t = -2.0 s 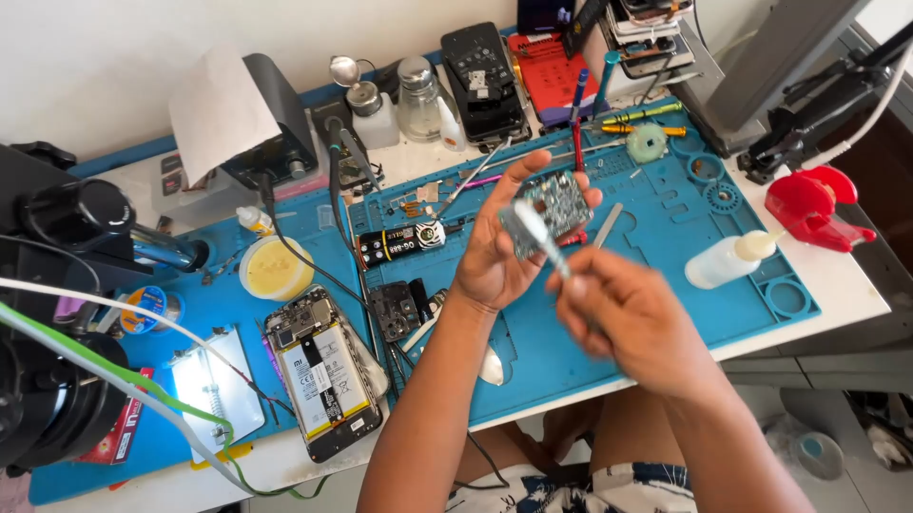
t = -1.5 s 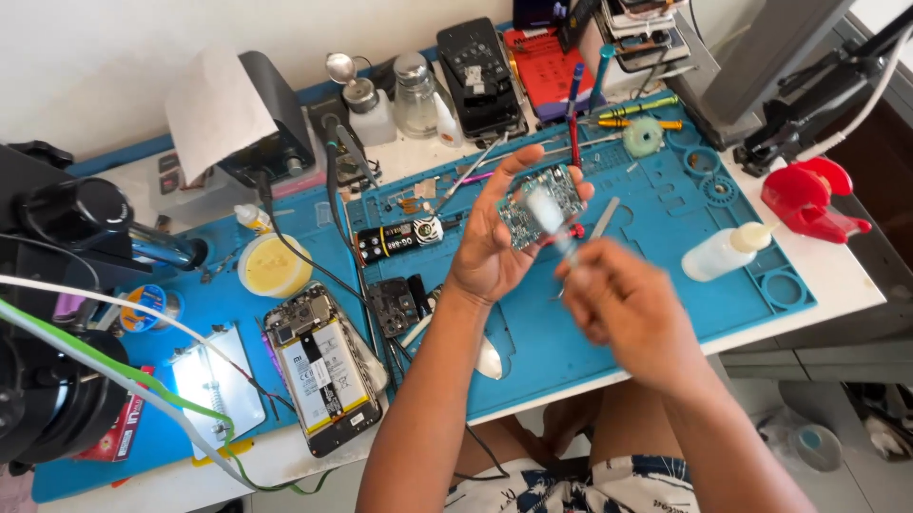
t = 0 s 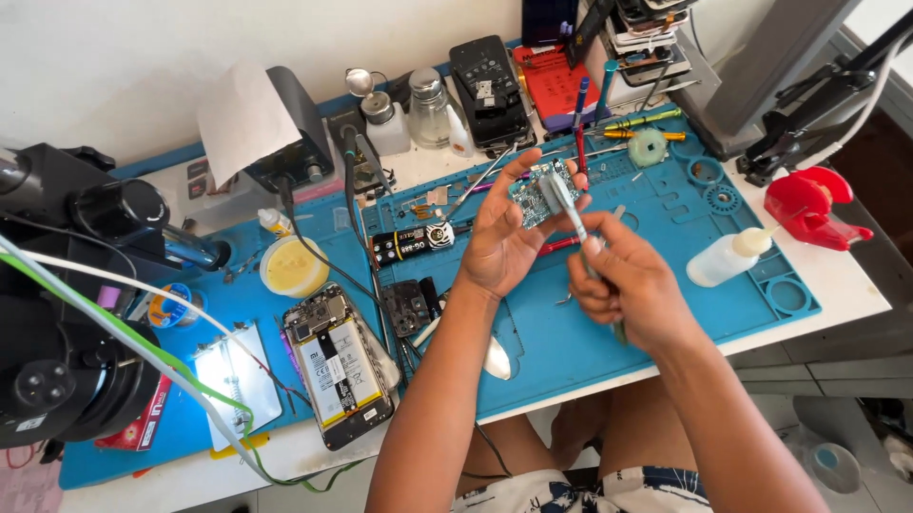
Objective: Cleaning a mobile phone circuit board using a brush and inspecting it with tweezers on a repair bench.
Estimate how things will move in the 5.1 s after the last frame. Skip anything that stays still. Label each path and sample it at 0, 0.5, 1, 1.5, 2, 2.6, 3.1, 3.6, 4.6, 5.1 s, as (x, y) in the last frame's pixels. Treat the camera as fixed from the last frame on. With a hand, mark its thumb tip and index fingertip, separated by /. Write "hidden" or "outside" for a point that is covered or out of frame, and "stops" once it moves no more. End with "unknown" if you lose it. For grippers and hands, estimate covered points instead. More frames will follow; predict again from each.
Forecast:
small green circuit board: (544, 195) (569, 222) (576, 219) (581, 216) (549, 205) (525, 205) (524, 199) (542, 169) (549, 183) (552, 181)
white and green toothbrush: (588, 249) (593, 278) (597, 279) (594, 280) (575, 307) (626, 334) (653, 212) (612, 163) (597, 176) (602, 177)
left hand: (512, 213)/(540, 150) (540, 244)/(574, 158) (552, 239)/(576, 164) (561, 234)/(579, 166) (523, 230)/(542, 158) (486, 223)/(529, 162) (491, 216)/(508, 175) (523, 184)/(525, 158) (530, 194)/(529, 174) (532, 198)/(533, 173)
right hand: (589, 240)/(567, 225) (592, 262)/(563, 250) (597, 264)/(574, 266) (593, 267)/(569, 292) (570, 301)/(551, 329) (626, 326)/(602, 348) (641, 214)/(626, 224) (568, 172)/(579, 160) (566, 178)/(562, 182) (566, 175)/(563, 180)

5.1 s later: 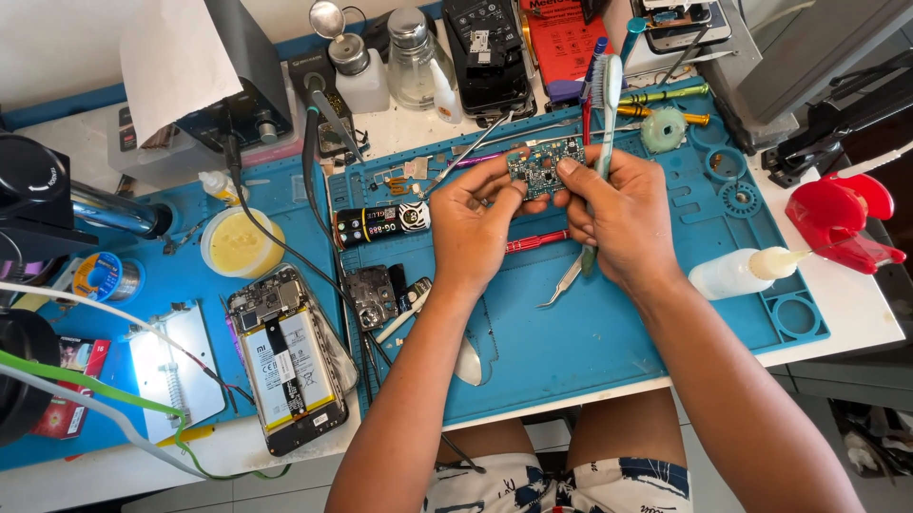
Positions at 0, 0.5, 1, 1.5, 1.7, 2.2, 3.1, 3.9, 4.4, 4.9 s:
small green circuit board: (545, 167) (534, 167) (533, 163) (535, 168) (529, 166) (531, 166) (520, 170) (514, 171) (506, 206) (514, 193)
white and green toothbrush: (603, 168) (592, 171) (599, 169) (603, 169) (602, 167) (602, 169) (591, 179) (547, 235) (624, 184) (615, 193)
left hand: (520, 185)/(523, 155) (536, 181)/(515, 147) (524, 176)/(513, 145) (535, 177)/(515, 147) (528, 175)/(508, 144) (528, 177)/(510, 150) (489, 187)/(487, 106) (487, 188)/(482, 113) (451, 216)/(503, 127) (466, 200)/(507, 130)
right hand: (562, 162)/(557, 166) (564, 165)/(550, 171) (579, 159)/(556, 162) (565, 172)/(556, 169) (573, 157)/(550, 160) (567, 165)/(551, 162) (617, 141)/(562, 200) (544, 197)/(555, 277) (586, 214)/(578, 195) (653, 162)/(583, 225)

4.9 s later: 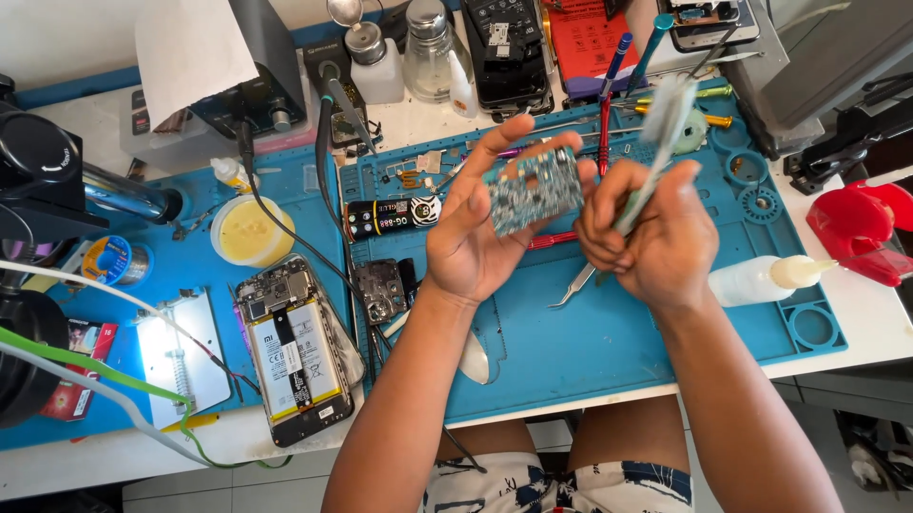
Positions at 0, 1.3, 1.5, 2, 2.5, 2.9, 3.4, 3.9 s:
small green circuit board: (535, 191) (532, 172) (534, 169) (534, 175) (535, 173) (528, 166) (530, 169) (536, 165)
white and green toothbrush: (641, 194) (586, 202) (588, 199) (591, 202) (586, 212) (592, 195) (588, 200) (577, 227)
left hand: (486, 196)/(529, 126) (507, 180)/(493, 105) (513, 182)/(495, 103) (520, 185)/(497, 105) (516, 184)/(501, 103) (509, 182)/(488, 99) (510, 183)/(493, 104) (517, 185)/(502, 98)
right hand: (682, 164)/(605, 226) (584, 169)/(574, 238) (586, 162)/(576, 235) (591, 164)/(579, 238) (592, 167)/(584, 250) (591, 161)/(580, 228) (593, 165)/(580, 237) (581, 194)/(592, 271)

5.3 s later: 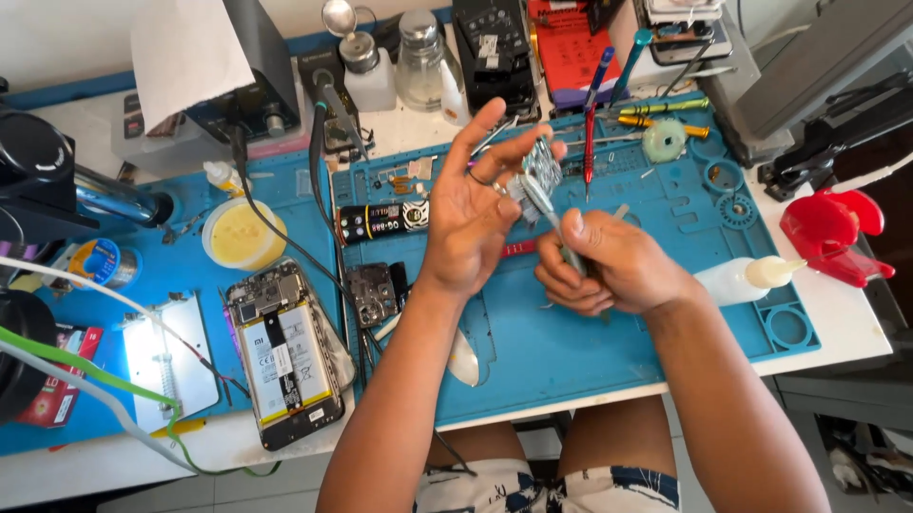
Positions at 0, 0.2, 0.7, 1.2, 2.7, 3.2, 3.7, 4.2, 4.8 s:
white and green toothbrush: (565, 239) (571, 231) (566, 241) (564, 230) (576, 213) (579, 215) (580, 209) (583, 208) (566, 241)
left hand: (516, 205)/(498, 109) (518, 197)/(499, 103) (518, 201)/(500, 107) (527, 209)/(500, 104) (524, 205)/(495, 111) (534, 210)/(503, 110) (524, 207)/(496, 114) stops
right hand: (566, 217)/(581, 282) (575, 203)/(584, 275) (566, 221)/(581, 285) (571, 188)/(572, 269) (579, 178)/(568, 252) (585, 176)/(573, 250) (583, 169)/(571, 242) (583, 173)/(569, 243) (566, 207)/(576, 286)

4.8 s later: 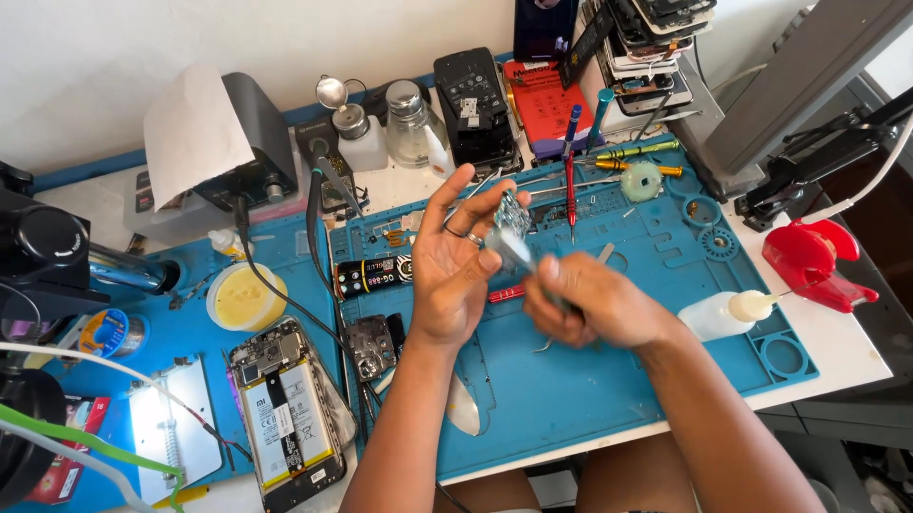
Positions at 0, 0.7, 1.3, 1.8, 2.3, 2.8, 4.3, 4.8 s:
small green circuit board: (508, 228) (506, 236) (518, 236) (522, 236) (523, 239) (497, 227) stops
white and green toothbrush: (548, 285) (552, 265) (549, 292) (553, 295) (556, 289) (550, 259) (560, 243) (551, 269)
left hand: (499, 259)/(468, 169) (498, 255)/(467, 169) (508, 274)/(475, 171) (511, 274)/(479, 172) (515, 273)/(481, 170) (500, 250)/(452, 169) (491, 250)/(455, 167) (494, 257)/(460, 169)
right hand: (543, 254)/(562, 327) (550, 232)/(562, 308) (548, 264)/(565, 340) (551, 271)/(568, 344) (551, 258)/(563, 330) (543, 243)/(548, 296) (555, 223)/(556, 277) (541, 247)/(551, 303)

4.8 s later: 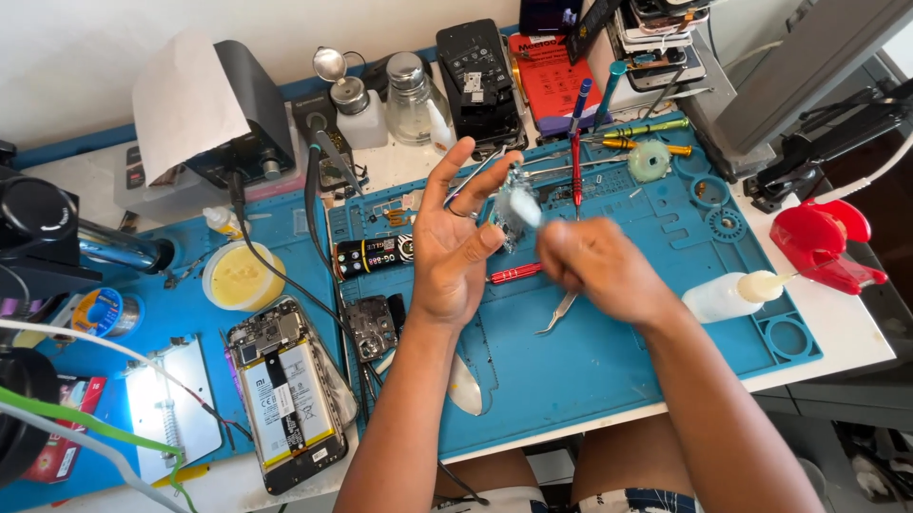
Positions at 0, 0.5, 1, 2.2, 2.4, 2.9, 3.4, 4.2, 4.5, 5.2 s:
white and green toothbrush: (558, 248) (557, 265) (566, 236) (559, 262) (571, 222) (556, 251) (559, 267) (571, 226) stops
right hand: (548, 225)/(557, 282) (544, 247)/(569, 309) (559, 218)/(559, 273) (553, 241)/(563, 305) (570, 198)/(561, 257) (552, 230)/(556, 285) (552, 246)/(565, 311) (566, 204)/(562, 258) (566, 202)/(556, 259) (561, 218)/(564, 273)

